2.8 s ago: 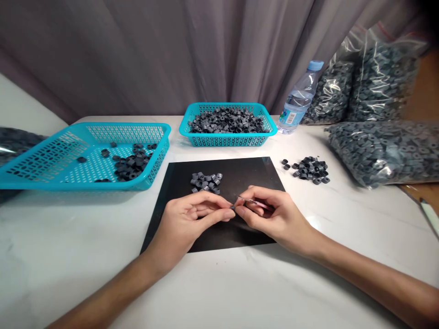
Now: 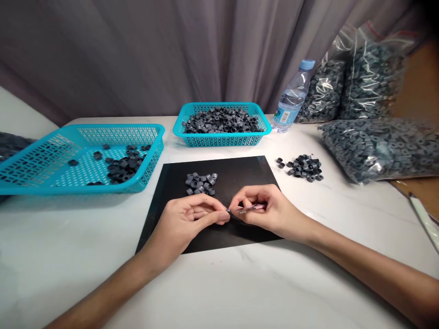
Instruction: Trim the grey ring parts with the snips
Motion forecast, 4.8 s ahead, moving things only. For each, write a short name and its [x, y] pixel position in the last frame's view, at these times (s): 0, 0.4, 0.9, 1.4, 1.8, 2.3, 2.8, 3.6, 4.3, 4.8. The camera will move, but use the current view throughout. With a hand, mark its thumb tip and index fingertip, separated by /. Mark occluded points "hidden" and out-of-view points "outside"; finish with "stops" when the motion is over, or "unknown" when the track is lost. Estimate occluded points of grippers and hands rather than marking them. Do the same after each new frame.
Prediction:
small metal snips with pink handles: [248, 208] [247, 211] [250, 196] [232, 202] [232, 203] [232, 202] [231, 202] [231, 202] [236, 193] [245, 201]
small grey ring part: [228, 211] [229, 214] [227, 210] [222, 207] [218, 202] [219, 204] [220, 205] [219, 204] [220, 203] [225, 211]
left hand: [230, 213]/[227, 216] [231, 215]/[227, 218] [228, 212]/[224, 211] [222, 211]/[216, 209] [218, 208]/[213, 207] [218, 209]/[214, 207] [218, 209]/[214, 208] [217, 207]/[214, 206] [219, 206]/[214, 207] [225, 213]/[222, 215]
right hand: [235, 216]/[233, 216] [238, 221]/[234, 217] [234, 198]/[234, 205] [238, 204]/[220, 202] [238, 204]/[220, 200] [237, 204]/[219, 200] [237, 205]/[219, 204] [237, 204]/[219, 197] [239, 195]/[225, 196] [229, 208]/[226, 209]

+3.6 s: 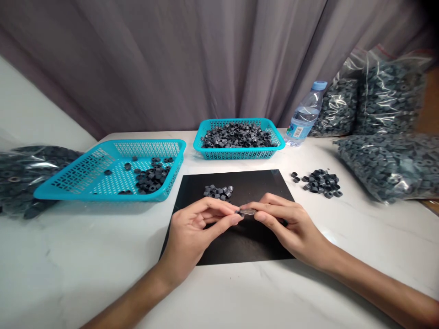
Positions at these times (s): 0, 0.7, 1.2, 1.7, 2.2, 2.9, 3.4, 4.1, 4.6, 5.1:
small metal snips with pink handles: [252, 213] [256, 204] [265, 213] [268, 201] [264, 215] [263, 220] [268, 211] stops
small grey ring part: [241, 215] [242, 214] [246, 222] [247, 223] [248, 226] [248, 226] [247, 228] stops
left hand: [239, 217]/[236, 216] [240, 216]/[236, 217] [246, 224]/[243, 226] [247, 223]/[243, 226] [250, 226]/[245, 227] [252, 231]/[245, 229] [250, 227]/[243, 229] [250, 229]/[244, 231] stops
right hand: [258, 216]/[240, 207] [259, 207]/[245, 207] [251, 219]/[247, 219] [253, 208]/[258, 217] [249, 226]/[256, 231] [253, 232]/[256, 234] [256, 230]/[256, 231] [251, 231]/[252, 234] [256, 237]/[259, 235] [252, 235]/[255, 235]

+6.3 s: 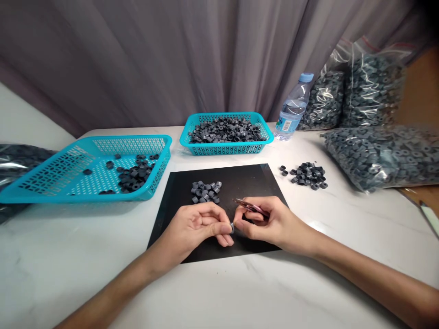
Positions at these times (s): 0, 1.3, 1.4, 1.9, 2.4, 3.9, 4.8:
small metal snips with pink handles: [252, 207] [251, 207] [251, 207] [247, 207] [249, 209] [241, 203] [237, 213]
small grey ring part: [232, 228] [233, 229] [233, 229] [233, 228] [233, 228] [225, 216] [223, 216]
left hand: [235, 227]/[230, 228] [234, 227]/[231, 229] [235, 228]/[230, 229] [236, 227]/[231, 228] [235, 226]/[231, 229] [225, 215]/[214, 214] [219, 217]/[207, 223]
right hand: [239, 229]/[242, 231] [236, 233]/[241, 232] [235, 236]/[240, 232] [237, 229]/[244, 230] [235, 233]/[244, 234] [247, 208]/[228, 199] [244, 219]/[224, 205]

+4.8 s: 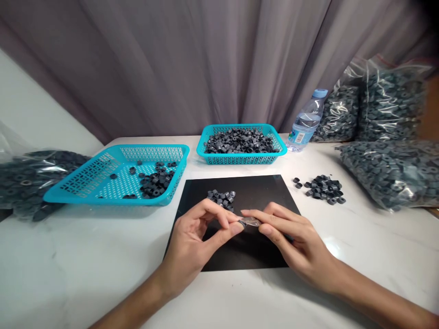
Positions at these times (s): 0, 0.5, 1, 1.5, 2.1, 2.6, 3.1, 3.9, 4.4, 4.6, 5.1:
left hand: [238, 224]/[228, 230] [235, 223]/[218, 237] [236, 222]/[217, 236] [237, 223]/[215, 237] [236, 220]/[208, 222] stops

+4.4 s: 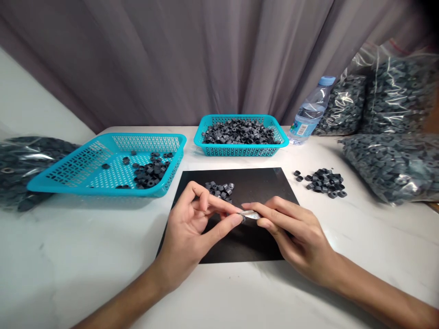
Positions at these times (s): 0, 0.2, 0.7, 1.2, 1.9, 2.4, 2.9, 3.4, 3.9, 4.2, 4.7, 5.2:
small metal snips with pink handles: [254, 216] [255, 216] [260, 211] [261, 202] [274, 199] [274, 211] [274, 211] [272, 212] [273, 209] [272, 199] [268, 205] [267, 209]
small grey ring part: [242, 218] [242, 218] [242, 216] [244, 218] [249, 219] [248, 217] [247, 215] [246, 211] [248, 215] [223, 188] hidden hidden
left hand: [238, 215]/[204, 215] [237, 216]/[204, 216] [237, 213]/[203, 214] [240, 215]/[220, 207] [245, 219]/[232, 208] [245, 216]/[250, 208] [248, 218]/[253, 211] [247, 211]/[250, 213] [246, 210]/[253, 217] [222, 192]/[216, 192] [154, 162]/[148, 154] [198, 206]/[204, 206]
right hand: [263, 223]/[245, 206] [263, 223]/[245, 207] [266, 217]/[248, 201] [264, 210]/[245, 199] [261, 197]/[263, 210] [252, 221]/[252, 213] [253, 217]/[254, 214] [253, 215]/[253, 211] [252, 215]/[245, 211] [257, 200]/[248, 206] [252, 204]/[244, 212] [249, 209]/[243, 218]

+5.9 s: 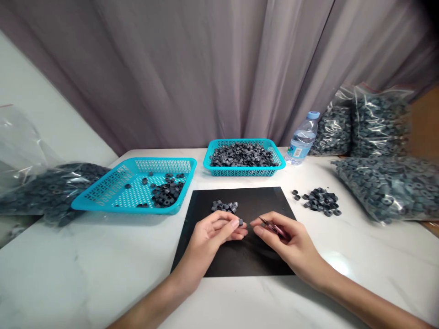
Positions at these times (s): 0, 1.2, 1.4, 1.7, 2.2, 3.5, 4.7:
small metal snips with pink handles: [274, 228] [273, 238] [273, 238] [273, 238] [274, 239] [272, 238] [271, 246]
small grey ring part: [240, 222] [250, 235] [250, 234] [250, 235] [251, 236] [250, 234] [252, 232]
left hand: [240, 218]/[239, 222] [250, 230]/[249, 236] [252, 234]/[248, 234] [252, 234]/[248, 228] [254, 239]/[248, 228] [250, 231]/[246, 223] [257, 237]/[260, 238]
right hand: [256, 229]/[253, 231] [255, 238]/[255, 241] [255, 239]/[252, 236] [255, 237]/[252, 232] [255, 239]/[252, 232] [255, 237]/[249, 225] [259, 245]/[251, 232]

